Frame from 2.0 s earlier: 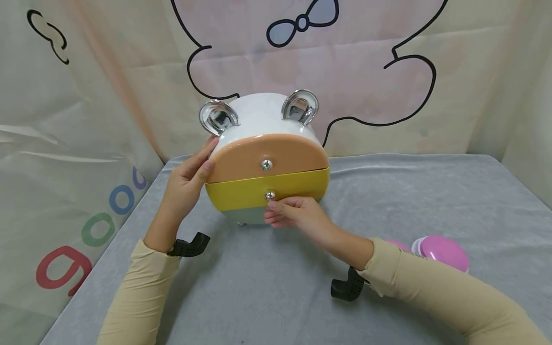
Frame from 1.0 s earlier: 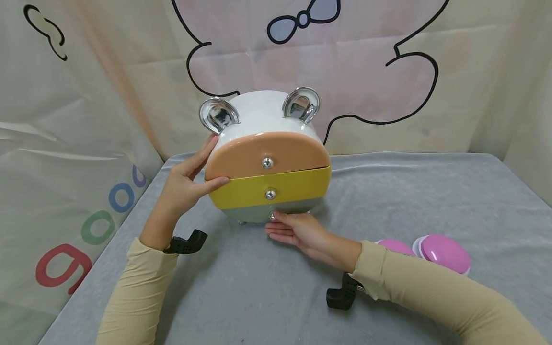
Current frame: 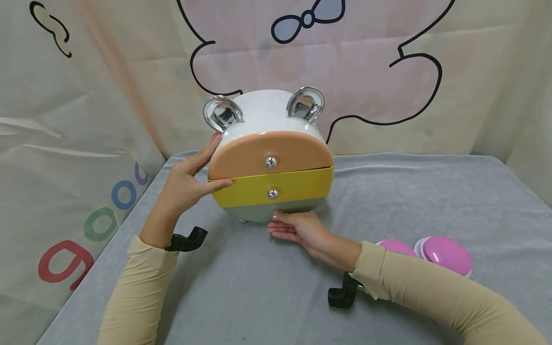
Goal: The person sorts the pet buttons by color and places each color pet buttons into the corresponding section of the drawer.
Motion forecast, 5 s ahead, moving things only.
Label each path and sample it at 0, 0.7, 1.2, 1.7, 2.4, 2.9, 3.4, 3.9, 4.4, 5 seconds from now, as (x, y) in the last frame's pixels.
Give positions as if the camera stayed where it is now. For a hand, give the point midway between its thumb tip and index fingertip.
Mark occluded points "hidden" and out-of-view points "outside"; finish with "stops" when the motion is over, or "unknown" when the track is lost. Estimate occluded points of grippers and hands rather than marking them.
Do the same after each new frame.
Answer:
green plastic drawer: (272, 212) (276, 216) (277, 230) (278, 239) (279, 243) stops
pink pet button: (397, 249) (397, 249) (397, 249) (397, 249) (397, 249) (397, 249) (397, 249) (397, 266) (397, 250) (330, 217)
right hand: (277, 218) (278, 232) (280, 257) (281, 276) (284, 284) (330, 305) (394, 259) (404, 260) (401, 246) (334, 211)

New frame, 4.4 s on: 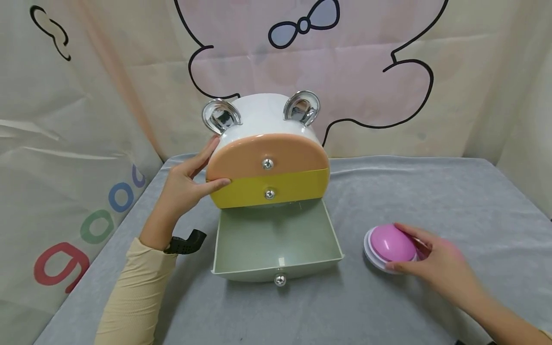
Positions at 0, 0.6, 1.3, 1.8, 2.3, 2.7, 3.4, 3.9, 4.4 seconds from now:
pink pet button: (390, 247) (326, 215) (269, 235) (261, 246) (263, 250) (267, 254) stops
right hand: (395, 246) (330, 211) (270, 233) (260, 246) (263, 250) (271, 246) (405, 226) (456, 232) (456, 242)

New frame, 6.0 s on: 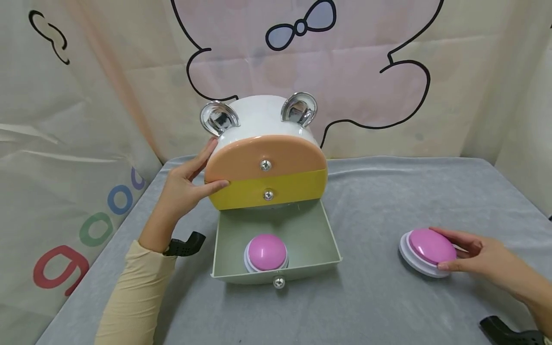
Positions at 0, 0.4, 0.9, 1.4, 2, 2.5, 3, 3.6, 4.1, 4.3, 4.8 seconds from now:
pink pet button: (429, 251) (409, 232) (372, 212) (330, 216) (308, 226) (301, 228) (297, 229) (296, 230) (283, 215) stops
right hand: (439, 245) (422, 226) (384, 208) (339, 211) (313, 224) (303, 228) (298, 230) (299, 231) (289, 295) (288, 316) (285, 291)

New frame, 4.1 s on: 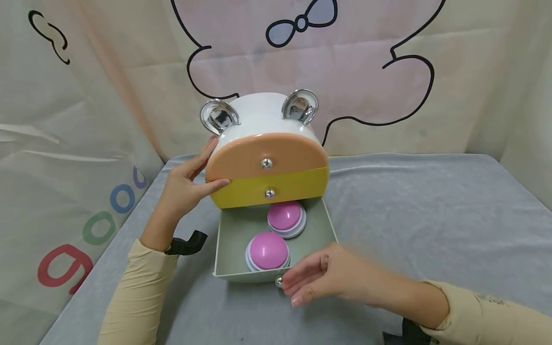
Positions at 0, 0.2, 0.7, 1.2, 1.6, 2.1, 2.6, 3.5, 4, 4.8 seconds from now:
green plastic drawer: (277, 243) (277, 243) (278, 244) (278, 244) (277, 242) (275, 239) (275, 236) (274, 232) stops
right hand: (291, 294) (290, 316) (287, 290) (282, 286) (280, 282) (278, 275) (278, 269) (277, 261) (277, 259) (275, 254)

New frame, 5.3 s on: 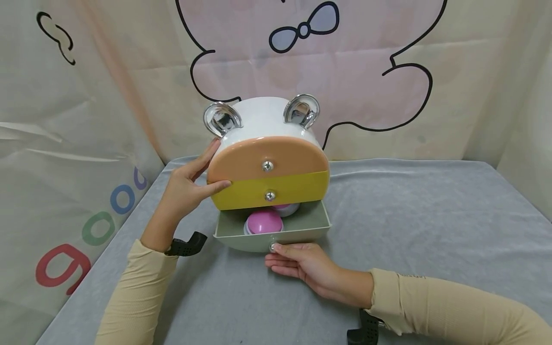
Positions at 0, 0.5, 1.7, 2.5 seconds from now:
green plastic drawer: (273, 228) (272, 227) (272, 221) (270, 215)
right hand: (273, 252) (273, 251) (273, 237) (273, 224)

